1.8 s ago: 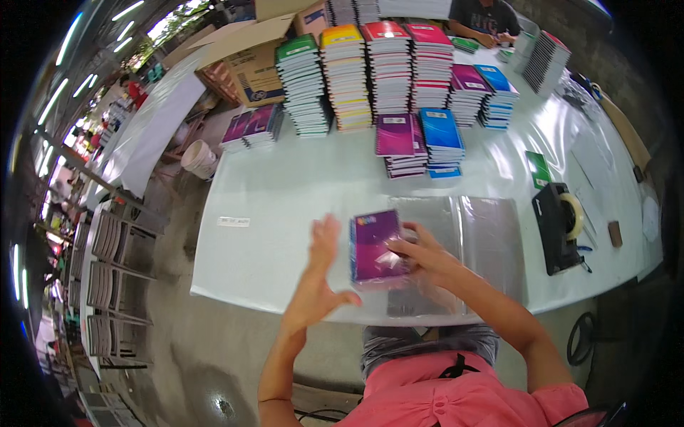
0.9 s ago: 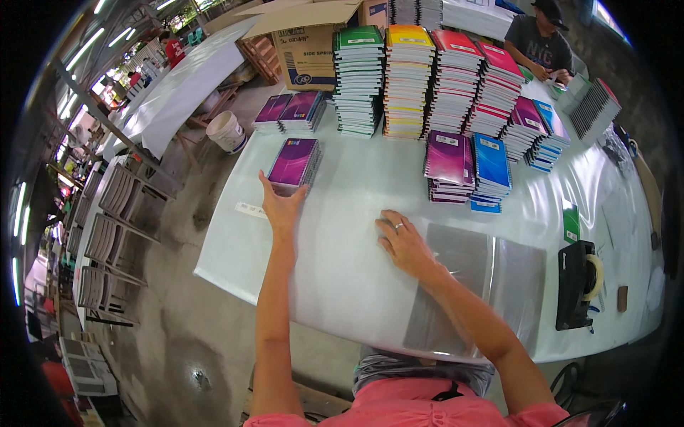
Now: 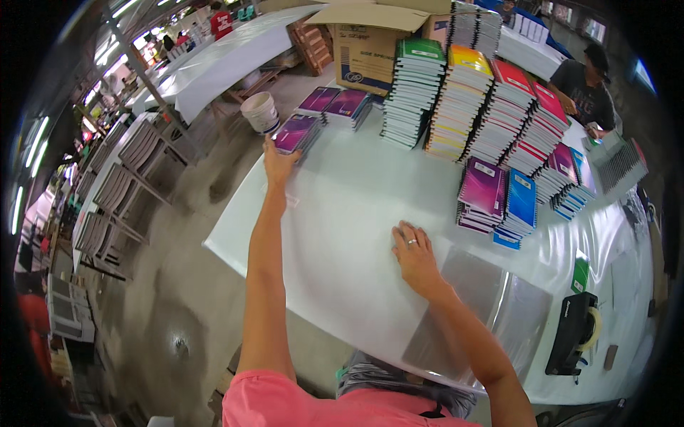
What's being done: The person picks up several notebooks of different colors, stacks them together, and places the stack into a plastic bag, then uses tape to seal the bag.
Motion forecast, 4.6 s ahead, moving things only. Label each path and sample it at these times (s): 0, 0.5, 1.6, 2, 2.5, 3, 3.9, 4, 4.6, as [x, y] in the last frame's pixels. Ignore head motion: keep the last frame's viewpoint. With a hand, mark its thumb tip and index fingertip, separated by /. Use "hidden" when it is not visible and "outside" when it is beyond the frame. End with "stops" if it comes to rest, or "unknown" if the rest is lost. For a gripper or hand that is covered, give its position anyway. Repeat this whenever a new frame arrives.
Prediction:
wrapped pack of notebooks with purple cover: [296, 135] [313, 132] [302, 128] stops
stack of assorted spiral notebooks: hidden hidden [509, 228] [463, 224] [465, 236] [472, 234] [446, 235] [441, 234] [442, 243]
blue spiral notebook: [522, 197] [522, 197] [522, 197] [514, 195] [525, 196] [465, 232] [438, 234] [433, 233] [435, 241]
purple spiral notebook: hidden hidden [568, 164] [568, 164] [568, 164] [568, 164] [568, 164] [566, 161] [498, 236]
left hand: [301, 150]/[267, 133] [296, 143]/[269, 124] [508, 206]/[522, 219] [466, 212]/[471, 210] [463, 219]/[472, 223] [471, 224]/[472, 214] [432, 206]/[449, 210] [429, 205]/[445, 209] [431, 206]/[458, 219]
right hand: [395, 250]/[397, 229] [396, 251]/[396, 232] [525, 243]/[524, 238] [522, 209]/[528, 220] [526, 205]/[535, 212] [507, 232]/[510, 232] [566, 161]/[569, 161] [562, 159]/[565, 158] [514, 201]/[507, 193]

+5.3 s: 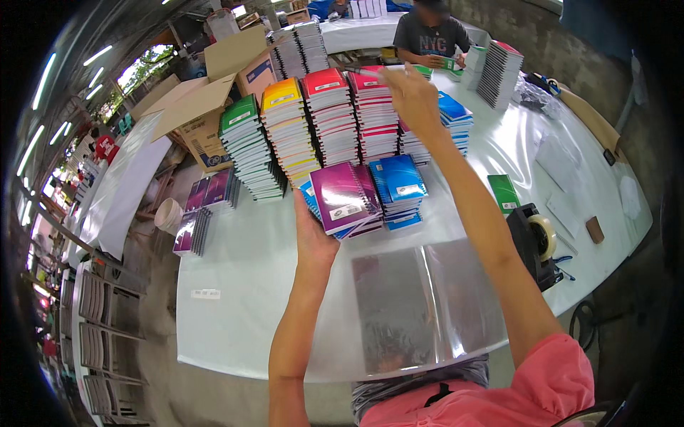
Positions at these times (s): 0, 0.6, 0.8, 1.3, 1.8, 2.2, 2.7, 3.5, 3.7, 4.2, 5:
stack of assorted spiral notebooks: [339, 200] [297, 207] [303, 205] [296, 198] [293, 204] [289, 211] [289, 216] [265, 228] [268, 233] [317, 243] [311, 258]
pink spiral notebook: [372, 79] [297, 204] [303, 202] hidden hidden hidden hidden hidden hidden hidden hidden
red spiral notebook: [324, 82] [322, 84] [320, 84] [297, 191] [295, 198] [291, 204] [290, 210] hidden hidden hidden hidden
yellow spiral notebook: [280, 94] [280, 94] [280, 94] [280, 94] [281, 98] [275, 99] [261, 137] [264, 224] hidden hidden hidden
green spiral notebook: [238, 113] [238, 113] [238, 113] [238, 113] [238, 113] [238, 113] [238, 113] [230, 119] [263, 220] [316, 236] hidden
blue spiral notebook: [398, 179] [398, 179] [398, 179] [398, 179] [398, 179] [398, 179] [398, 179] [398, 179] [398, 179] [399, 176] [309, 254]
left hand: [299, 189]/[322, 180] [279, 202]/[288, 194] [282, 195]/[297, 185] [286, 203]/[290, 191] [278, 207]/[285, 196] [271, 213]/[279, 202] [250, 217]/[279, 195] [239, 226]/[252, 215] [246, 234]/[261, 221] [290, 246]/[304, 234] [285, 263]/[296, 249]
right hand: [387, 86]/[378, 78] [329, 96]/[332, 86] [344, 79]/[334, 67] [287, 103]/[282, 93] [291, 109]/[291, 104] [285, 113]/[281, 109] [268, 104]/[261, 102] [249, 121]/[230, 119] [288, 246]/[274, 244] [400, 164]/[406, 155] [363, 205]/[352, 194]

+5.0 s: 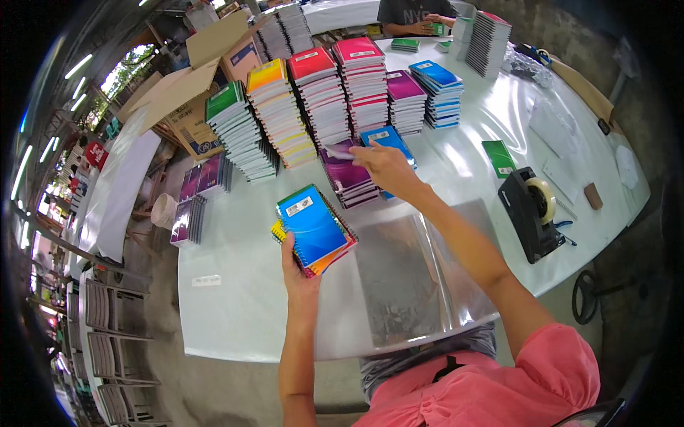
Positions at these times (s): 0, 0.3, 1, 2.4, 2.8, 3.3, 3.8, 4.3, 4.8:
stack of assorted spiral notebooks: [313, 228] [335, 218] [361, 212] [427, 261] [431, 273] [428, 260] stops
clear plastic wrapping sheet: [424, 273] [424, 273] [424, 273] [424, 273] [424, 273] [424, 273] [424, 273] [424, 273] [439, 268]
blue spiral notebook: [435, 75] [435, 75] [417, 96] hidden hidden hidden hidden hidden hidden
purple spiral notebook: [345, 160] [335, 212] [364, 204] hidden hidden hidden hidden hidden hidden
left hand: [287, 235]/[298, 221] [306, 227]/[318, 211] [334, 215]/[346, 203] [451, 285]/[396, 230] [426, 299]/[401, 251] [420, 260]/[409, 245] [423, 259]/[413, 246] [392, 280]/[380, 255] [421, 258]/[400, 238]
right hand: [363, 173]/[351, 162] [367, 189]/[356, 171] [443, 95]/[443, 89] [429, 297]/[439, 227] [440, 305]/[444, 236] [430, 257]/[435, 248] [455, 251]/[453, 256] [499, 270]/[510, 262] [508, 266]/[510, 262]

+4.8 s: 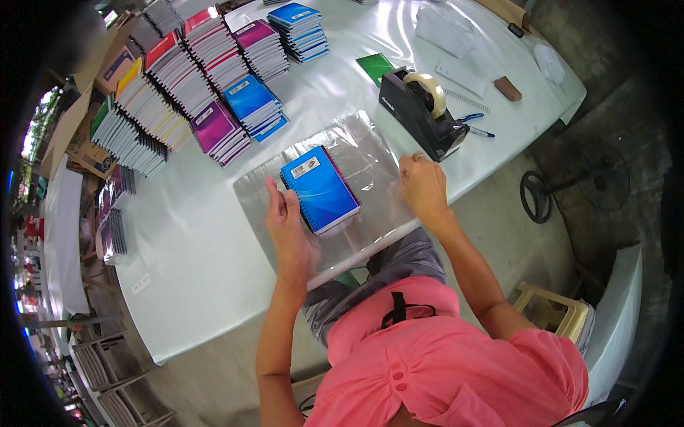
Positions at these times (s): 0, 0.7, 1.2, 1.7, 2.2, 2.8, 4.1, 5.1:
clear plastic wrapping sheet: [329, 195] [322, 198] [310, 204] [308, 206] [305, 204] [309, 199] [328, 201] [313, 198]
left hand: [292, 189]/[274, 178] [313, 186]/[278, 176] [290, 256]/[285, 221] [291, 272]/[293, 248] [282, 253]/[247, 242] [296, 245]/[267, 196] [308, 185]/[325, 165] [295, 187]/[326, 121]
right hand: [403, 171]/[405, 166] [341, 221]/[330, 213] [331, 207]/[321, 195] [330, 206]/[322, 195] [329, 206]/[320, 195] [313, 205]/[324, 203] [358, 195]/[330, 199] [474, 121]/[462, 119]

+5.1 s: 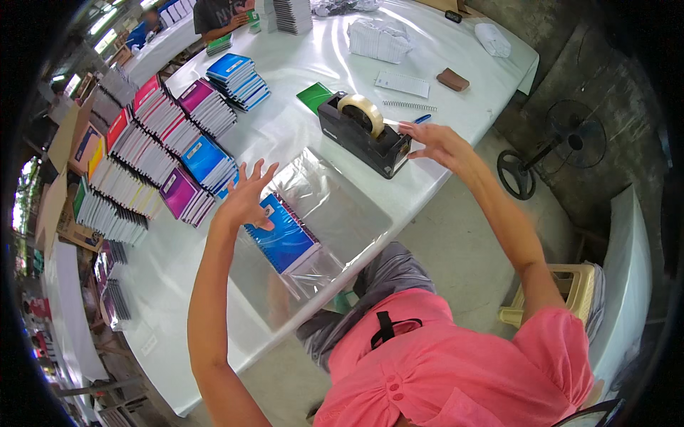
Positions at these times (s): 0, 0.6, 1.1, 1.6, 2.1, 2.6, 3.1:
stack of assorted spiral notebooks: [281, 234] [286, 232] [291, 233] [272, 238] [259, 242] [255, 242] [253, 239]
clear plastic wrapping sheet: [285, 238] [288, 236] [292, 238] [266, 232] [256, 243] [252, 243] [249, 241]
left hand: [263, 234]/[277, 165] [270, 228]/[268, 164] [277, 228]/[267, 163] [259, 259]/[240, 240] [258, 273]/[226, 255] [257, 279]/[227, 252] [252, 263]/[239, 241]
right hand: [416, 126]/[406, 127] [287, 230]/[299, 220] [292, 233]/[300, 207] [280, 247]/[274, 192] [291, 255]/[265, 208] [285, 265]/[261, 232] [261, 250]/[261, 235]

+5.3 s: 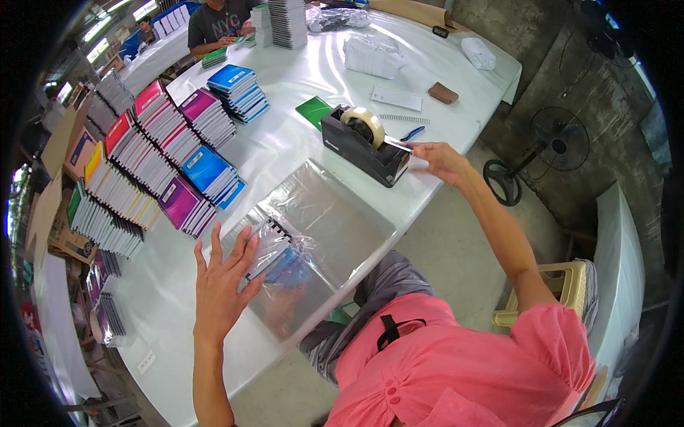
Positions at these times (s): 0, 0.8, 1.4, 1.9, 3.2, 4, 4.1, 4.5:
stack of assorted spiral notebooks: [273, 255] [266, 256] [271, 254] [264, 253] [240, 272] [246, 266] stops
clear plastic wrapping sheet: [273, 255] [266, 256] [271, 254] [264, 253] [240, 272] [246, 266] stops
left hand: [257, 278]/[256, 237] [264, 274]/[258, 234] [267, 268]/[257, 229] [222, 229]/[219, 203] [208, 297]/[200, 264] [250, 293]/[231, 267] [247, 290]/[231, 266] [249, 297]/[227, 267]
right hand: [413, 148]/[407, 149] [266, 249]/[270, 208] [278, 257]/[301, 243] [267, 271]/[279, 253] [254, 270]/[244, 265] [269, 278]/[248, 260] [263, 275]/[243, 260] [246, 225]/[226, 217]

